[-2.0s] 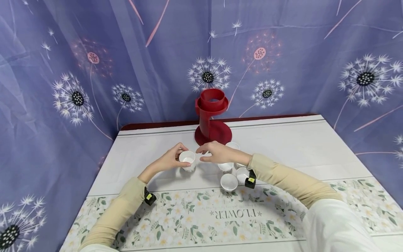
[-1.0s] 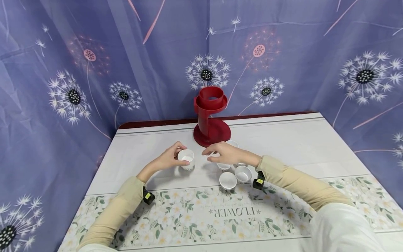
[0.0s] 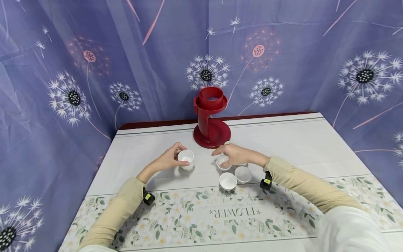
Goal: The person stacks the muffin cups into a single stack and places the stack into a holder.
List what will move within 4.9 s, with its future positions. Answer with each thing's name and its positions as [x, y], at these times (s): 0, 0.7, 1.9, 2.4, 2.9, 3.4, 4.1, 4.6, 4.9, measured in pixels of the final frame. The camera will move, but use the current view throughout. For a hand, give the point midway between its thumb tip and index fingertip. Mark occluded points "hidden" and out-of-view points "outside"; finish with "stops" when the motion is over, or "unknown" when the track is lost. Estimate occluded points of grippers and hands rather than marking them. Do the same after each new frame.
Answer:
white paper muffin cup: [224, 162] [224, 163] [218, 161] [218, 159] [215, 158] [213, 157] [210, 157] [208, 156] [206, 155]
right hand: [218, 160] [224, 163] [217, 161] [216, 159] [214, 157] [212, 157] [209, 157] [207, 156] [206, 155]

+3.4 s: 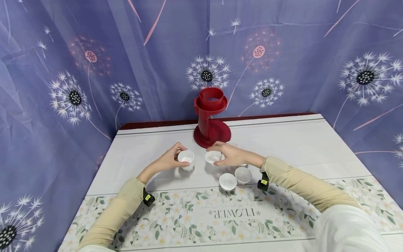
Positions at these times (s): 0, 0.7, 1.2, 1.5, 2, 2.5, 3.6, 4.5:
white paper muffin cup: [213, 157] [210, 158] [208, 157] [206, 156] [203, 153] [201, 152] [198, 149] [193, 150]
right hand: [212, 157] [209, 158] [207, 157] [206, 155] [202, 153] [200, 152] [197, 148] [192, 150]

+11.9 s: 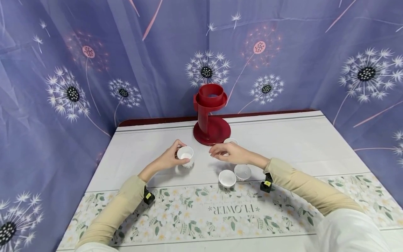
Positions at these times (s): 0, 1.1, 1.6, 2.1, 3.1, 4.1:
white paper muffin cup: [227, 178] [227, 178] [227, 178] [227, 178] [225, 174] [222, 168]
right hand: [214, 155] [222, 172] [225, 179] [227, 184] [224, 176] [222, 169]

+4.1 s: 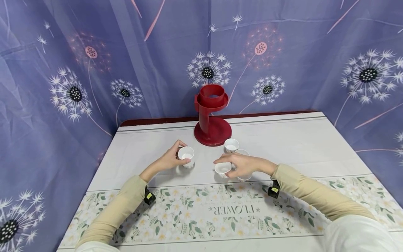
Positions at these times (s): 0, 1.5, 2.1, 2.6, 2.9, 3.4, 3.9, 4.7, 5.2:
white paper muffin cup: [223, 169] [219, 166] [217, 166] [217, 166] [217, 165] [214, 162] [211, 160] [207, 155] [203, 149]
right hand: [223, 169] [219, 167] [216, 166] [216, 166] [215, 165] [213, 163] [210, 160] [205, 156] [201, 149]

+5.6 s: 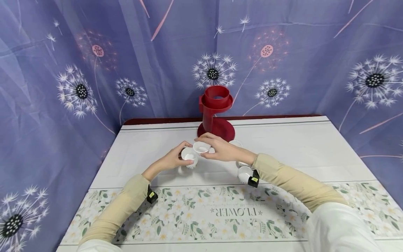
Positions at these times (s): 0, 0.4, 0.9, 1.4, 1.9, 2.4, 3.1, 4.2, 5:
white paper muffin cup: [201, 148] [199, 147] [195, 148] [190, 150] [188, 152] stops
right hand: [200, 148] [198, 147] [194, 148] [189, 150] [186, 153] [190, 152] [192, 152] [198, 153] [208, 151]

